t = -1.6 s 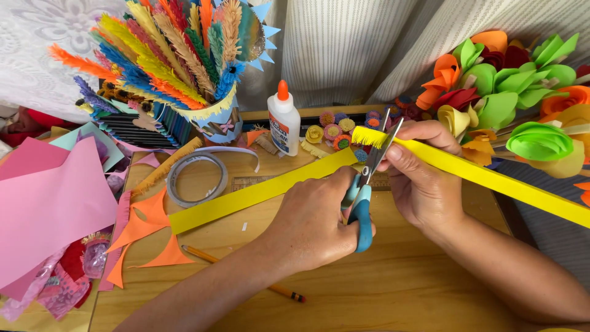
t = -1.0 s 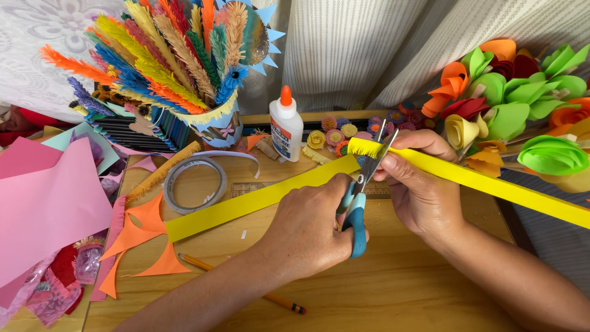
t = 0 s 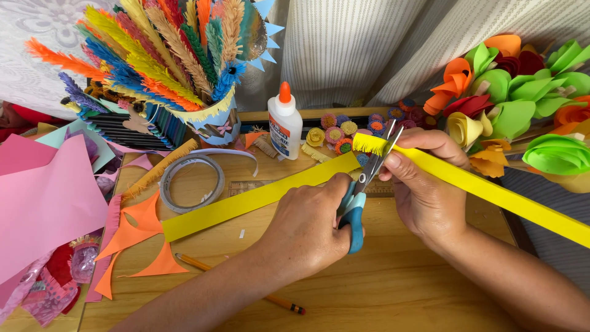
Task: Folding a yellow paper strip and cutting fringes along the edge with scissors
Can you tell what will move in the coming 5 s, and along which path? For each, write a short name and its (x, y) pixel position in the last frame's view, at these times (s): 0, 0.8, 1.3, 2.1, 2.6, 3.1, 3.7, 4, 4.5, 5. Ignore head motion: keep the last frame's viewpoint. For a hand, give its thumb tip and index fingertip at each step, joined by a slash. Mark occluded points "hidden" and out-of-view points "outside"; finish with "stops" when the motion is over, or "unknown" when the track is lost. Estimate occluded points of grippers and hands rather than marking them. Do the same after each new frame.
left hand: (345, 225)/(341, 205) (355, 229)/(346, 210) (351, 227)/(343, 209) (360, 236)/(349, 214) (353, 231)/(346, 213) (351, 228)/(344, 211) (346, 224)/(342, 207) (354, 230)/(345, 211) stops

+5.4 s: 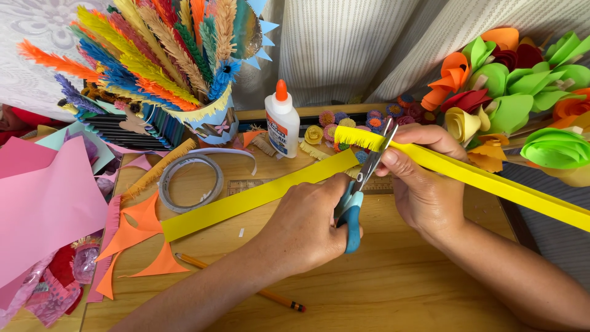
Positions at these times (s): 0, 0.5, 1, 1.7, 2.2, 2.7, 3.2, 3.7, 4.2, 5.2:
folded yellow paper strip with fringe: (457, 171) (457, 171) (457, 172) (453, 172) (451, 172) (449, 169) stops

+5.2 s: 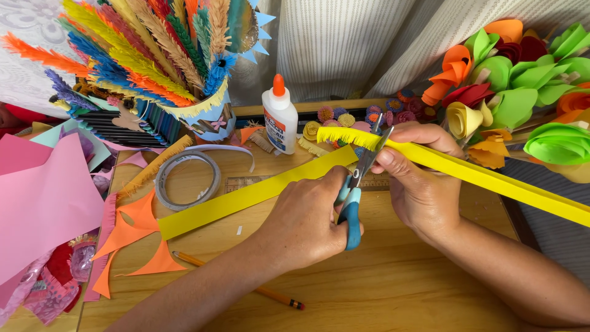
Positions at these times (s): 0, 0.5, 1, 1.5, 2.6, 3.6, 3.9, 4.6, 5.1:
blue-handled scissors: (355, 178) (354, 178) (355, 178) (356, 178) (354, 176) (355, 178) (356, 178) (353, 177) (320, 228)
left hand: (351, 223)/(342, 201) (349, 223)/(343, 202) (354, 228)/(345, 203) (355, 226)/(348, 202) (347, 216)/(339, 200) (348, 223)/(341, 201) (351, 222)/(341, 201) (340, 223)/(336, 199) (286, 228)/(304, 210)
right hand: (382, 155)/(394, 140) (381, 155)/(393, 140) (380, 157)/(392, 139) (382, 157)/(392, 140) (380, 153)/(394, 137) (381, 157)/(394, 140) (383, 155)/(393, 139) (396, 148)/(395, 138) (385, 143)/(389, 134)

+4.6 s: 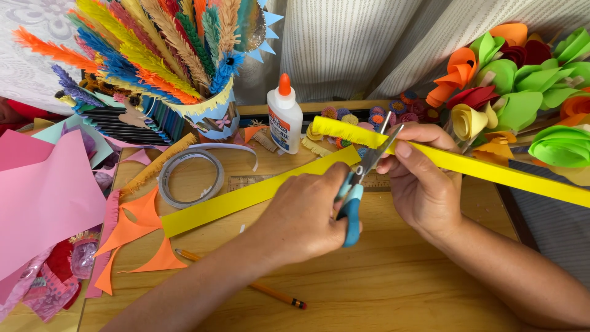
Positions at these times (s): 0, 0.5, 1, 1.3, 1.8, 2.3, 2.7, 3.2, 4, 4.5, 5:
blue-handled scissors: (358, 175) (323, 227) (322, 233) (323, 232) (355, 241) (348, 148) (352, 156) (365, 185) (352, 174) stops
folded yellow paper strip with fringe: (448, 160) (447, 161) (444, 167) (445, 167) (445, 162) (430, 191) (429, 211) (455, 157) (443, 167) (440, 169) (439, 169)
left hand: (344, 221)/(341, 198) (289, 226)/(307, 208) (289, 234)/(309, 215) (290, 235)/(310, 215) (333, 307)/(333, 238) (344, 177)/(336, 143) (336, 178)/(334, 151) (361, 225)/(345, 201) (363, 218)/(335, 200) (367, 217)/(339, 196) (367, 212)/(340, 195)
right hand: (401, 147)/(401, 137) (390, 142)/(394, 133) (389, 156)/(395, 147) (393, 157)/(398, 149) (382, 148)/(385, 137) (347, 176)/(353, 163) (343, 183)/(341, 174) (407, 136)/(401, 133) (386, 149)/(392, 144) (381, 152)/(391, 149) (380, 152)/(391, 148)

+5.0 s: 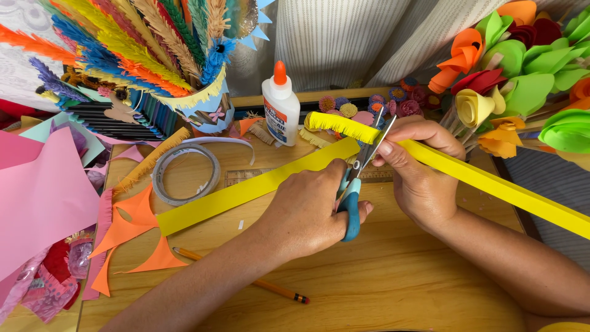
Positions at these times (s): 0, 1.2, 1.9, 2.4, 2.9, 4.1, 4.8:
left hand: (368, 208)/(339, 191) (359, 211)/(344, 195) (355, 211)/(342, 197) stops

